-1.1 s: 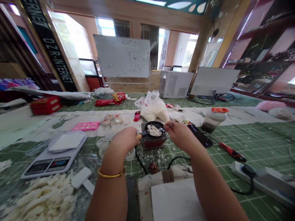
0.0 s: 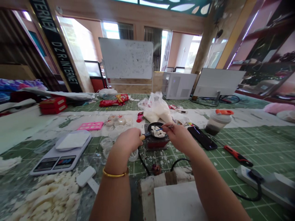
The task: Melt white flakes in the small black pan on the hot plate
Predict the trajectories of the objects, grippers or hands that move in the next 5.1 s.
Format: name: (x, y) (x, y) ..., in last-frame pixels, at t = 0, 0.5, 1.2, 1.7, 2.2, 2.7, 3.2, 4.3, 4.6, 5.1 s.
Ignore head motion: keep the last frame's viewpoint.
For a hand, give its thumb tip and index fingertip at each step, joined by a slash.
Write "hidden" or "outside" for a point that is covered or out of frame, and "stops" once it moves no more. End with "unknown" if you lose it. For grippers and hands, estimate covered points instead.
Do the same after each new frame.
thin blue stirring tool: (165, 126) (169, 128) (168, 128) (168, 125) (160, 128) (170, 125) (167, 129) (169, 127) (167, 128) (162, 131)
right hand: (164, 127)/(161, 129) (168, 125)/(166, 128) (169, 127)/(167, 130) (168, 124)/(165, 124) (161, 129)/(157, 127) (168, 125)/(165, 126) (169, 129)/(167, 132) (167, 126)/(165, 128) (166, 127)/(164, 130) (164, 130)/(160, 131)

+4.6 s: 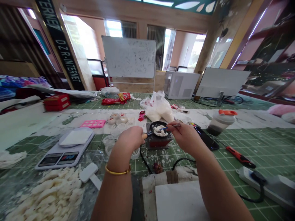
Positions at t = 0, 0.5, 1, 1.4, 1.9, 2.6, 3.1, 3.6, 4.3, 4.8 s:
right hand: (169, 126)/(166, 129) (166, 129)/(163, 130) (168, 125)/(165, 126) (170, 126)/(167, 129) (173, 125)/(172, 129) (174, 123)/(172, 126) (172, 126)/(170, 130) stops

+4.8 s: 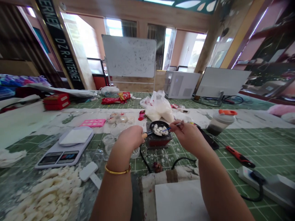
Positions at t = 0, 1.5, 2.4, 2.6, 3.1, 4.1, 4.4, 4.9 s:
thin blue stirring tool: (173, 127) (173, 125) (168, 123) (163, 128) (169, 128) (166, 128) (167, 128) (169, 129)
right hand: (172, 125)/(169, 129) (171, 125)/(170, 127) (167, 123)/(165, 124) (164, 126)/(161, 127) (168, 126)/(165, 129) stops

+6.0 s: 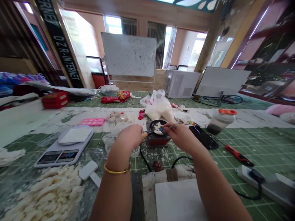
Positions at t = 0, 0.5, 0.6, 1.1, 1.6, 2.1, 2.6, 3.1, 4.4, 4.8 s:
thin blue stirring tool: (166, 127) (173, 125) (172, 122) (168, 125) (172, 125) (172, 132) (171, 135) (182, 133) (174, 130) (174, 131)
left hand: (144, 140)/(142, 138) (144, 140)/(142, 138) (144, 140)/(142, 138) (144, 140)/(143, 138) (144, 139)/(142, 138) (144, 139)/(142, 138) (146, 138)/(142, 138) (145, 133)/(140, 137) (126, 117)/(139, 125) (131, 135)/(145, 134)
right hand: (168, 127)/(165, 129) (171, 125)/(169, 127) (172, 122)/(170, 124) (167, 125)/(165, 128) (172, 120)/(169, 124) (175, 136)/(172, 134) (171, 137)/(168, 134) (183, 133)/(182, 133) (176, 131)/(172, 129) (178, 131)/(173, 129)

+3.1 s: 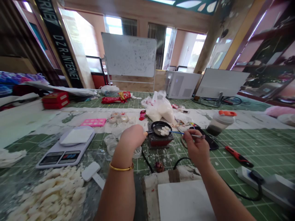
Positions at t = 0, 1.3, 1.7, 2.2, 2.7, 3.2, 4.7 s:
thin blue stirring tool: (183, 134) (177, 129) (178, 130) (179, 133) (180, 130) (180, 127) (186, 130)
left hand: (148, 134)/(142, 138) (128, 118)/(140, 126) (133, 136)/(146, 135) (134, 144)/(148, 141) (123, 144)/(132, 136) (122, 144)/(133, 135) (124, 147)/(135, 137)
right hand: (185, 134)/(184, 134) (178, 132)/(174, 130) (179, 132)/(175, 130) (184, 138)/(178, 136) (183, 139)/(178, 135) (182, 138)/(177, 132) (188, 140)/(184, 135)

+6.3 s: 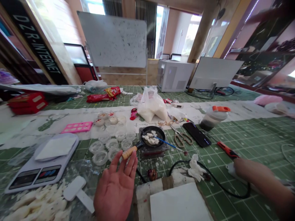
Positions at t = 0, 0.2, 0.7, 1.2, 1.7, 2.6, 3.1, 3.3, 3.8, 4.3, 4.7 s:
thin blue stirring tool: (170, 145) (170, 145) (170, 145) (171, 137) (166, 134) (159, 130) (158, 136) (163, 133) (159, 134) (165, 135) (160, 138)
left hand: (106, 168)/(121, 153) (106, 168)/(121, 153) (106, 168)/(121, 153) (106, 168)/(121, 152) (107, 167)/(121, 153) (108, 168)/(121, 152) (108, 169)/(122, 152) (108, 168)/(123, 153) (109, 169)/(123, 154) (132, 162)/(126, 151) (131, 166)/(127, 155)
right hand: (233, 160)/(239, 166) (236, 167)/(236, 169) (206, 159)/(204, 153) (174, 140)/(171, 137) (170, 137)/(167, 136) (161, 129)/(160, 134) (161, 133)/(159, 137) (162, 131)/(161, 136) (164, 132)/(161, 135) stops

